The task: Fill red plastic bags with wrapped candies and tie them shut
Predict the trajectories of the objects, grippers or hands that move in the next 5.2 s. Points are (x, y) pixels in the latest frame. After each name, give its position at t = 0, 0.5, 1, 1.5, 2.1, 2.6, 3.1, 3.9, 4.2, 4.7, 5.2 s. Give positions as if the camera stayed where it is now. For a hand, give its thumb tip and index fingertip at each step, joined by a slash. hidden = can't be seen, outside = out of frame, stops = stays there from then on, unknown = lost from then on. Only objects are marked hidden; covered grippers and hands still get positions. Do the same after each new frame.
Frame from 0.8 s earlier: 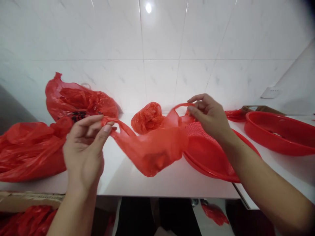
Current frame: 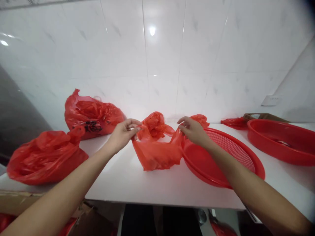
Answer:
red plastic bag: (157, 152) (147, 144) (141, 155) (147, 151) (140, 157) (145, 166) (147, 165) (144, 164) (147, 163) stops
left hand: (145, 128)/(143, 126) (131, 117)/(121, 124) (123, 104)/(123, 108) (155, 127)/(151, 130) (145, 131)/(141, 143) (140, 140)/(149, 137) (117, 175)/(120, 188) (137, 154)/(140, 155) (136, 157)/(141, 151) (140, 155)/(142, 154) (129, 156)/(130, 163)
right hand: (179, 127)/(179, 125) (183, 117)/(183, 116) (170, 122)/(168, 119) (138, 119)/(131, 119) (145, 143)/(142, 140) (147, 141)/(144, 144) (163, 139)/(163, 146) (153, 148)/(153, 150) (156, 149)/(157, 150) (162, 149)/(161, 149) (165, 146)/(164, 148)

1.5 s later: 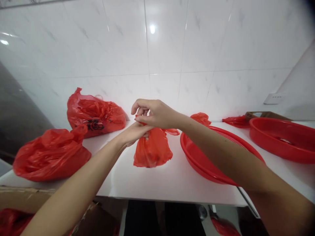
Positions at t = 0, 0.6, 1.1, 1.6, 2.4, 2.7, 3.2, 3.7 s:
red plastic bag: (152, 149) (145, 154) (149, 164) (150, 163) (146, 163) (149, 161) stops
left hand: (159, 125)/(155, 128) (150, 129)/(146, 141) (144, 138)/(152, 135) (121, 173)/(125, 185) (140, 153)/(143, 153) (138, 155)/(143, 150) (143, 153)/(144, 152) (132, 155)/(132, 162)
right hand: (143, 117)/(136, 117) (150, 140)/(148, 137) (150, 139)/(148, 142) (165, 138)/(165, 144) (155, 147)/(155, 149) (158, 147)/(159, 149) (164, 147)/(163, 147) (167, 145)/(166, 147)

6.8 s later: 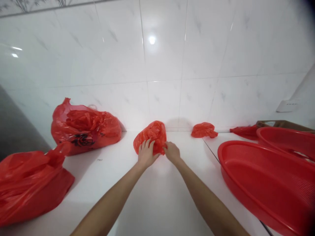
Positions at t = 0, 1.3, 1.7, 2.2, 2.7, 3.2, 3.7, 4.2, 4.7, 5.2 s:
red plastic bag: (160, 146) (194, 199) (174, 192) (166, 194) (167, 159) (165, 178) (181, 171) (164, 188) (93, 185) (38, 182)
left hand: (157, 153)/(153, 142) (175, 196)/(174, 192) (149, 189)/(147, 185) (142, 203)/(144, 191) (114, 181)/(112, 165) (131, 171)/(133, 164) (137, 203)/(129, 188) (158, 198)/(162, 192) unknown
right hand: (164, 147)/(163, 143) (208, 181)/(206, 193) (212, 190)/(214, 185) (202, 184)/(197, 182) unknown

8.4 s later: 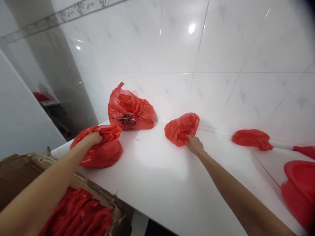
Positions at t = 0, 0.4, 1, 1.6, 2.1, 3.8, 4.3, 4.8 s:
red plastic bag: hidden (192, 137) (225, 145) (245, 171) (238, 195) (222, 217) (240, 178) (232, 195)
small red bag stuffed with spare bags: (182, 129) (182, 129) (183, 144) (179, 133) stops
left hand: (108, 135)/(106, 132) (114, 136)/(110, 127) (188, 154)/(183, 144) (224, 168)/(223, 161) (198, 187)/(201, 189) (194, 191)/(199, 197) (170, 179)/(175, 174) (184, 189)/(185, 186)
right hand: (186, 139)/(185, 136) (196, 135)/(194, 137) (245, 135)/(239, 135) (264, 158)/(256, 158) (264, 225)/outside (233, 227)/(220, 219) unknown

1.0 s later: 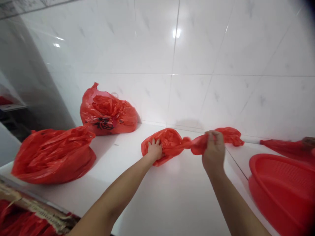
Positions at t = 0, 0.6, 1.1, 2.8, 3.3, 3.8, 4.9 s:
red plastic bag: (194, 145) (209, 171) (206, 196) (184, 226) (199, 181) (194, 200) outside
red perforated plastic colander: (285, 193) (285, 193) (285, 193) (285, 193) (285, 193) (285, 193) outside
small red bag stuffed with spare bags: (162, 146) (158, 134) stops
left hand: (167, 156)/(163, 145) (192, 170)/(192, 162) (169, 193)/(173, 194) (156, 201)/(163, 206) (123, 192)/(131, 185) (138, 203)/(144, 198) (138, 210)/(144, 191)
right hand: (210, 134)/(206, 135) (224, 156)/(219, 157) (226, 225)/outside outside/(182, 229) unknown

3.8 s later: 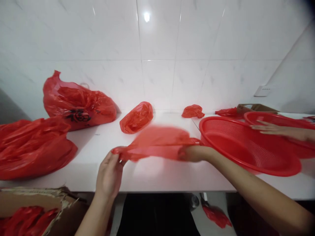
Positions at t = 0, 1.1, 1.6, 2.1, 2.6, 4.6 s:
red plastic bag: (158, 144) (166, 167) (164, 170) (168, 167) (172, 163) (169, 162)
red perforated plastic colander: (248, 145) (289, 167) (219, 136) stops
handful of red and white wrapped candies: hidden (245, 143) (205, 132) (204, 124) (203, 114) (166, 161)
handful of dark red wrapped candies: hidden (222, 148) (222, 148) (222, 148) (222, 148) (199, 136)
left hand: (117, 149)/(122, 149) (120, 160)/(123, 148) (117, 163)/(117, 155) unknown
right hand: (176, 146)/(177, 141) (259, 176)/(255, 171) (203, 131)/(202, 124) unknown

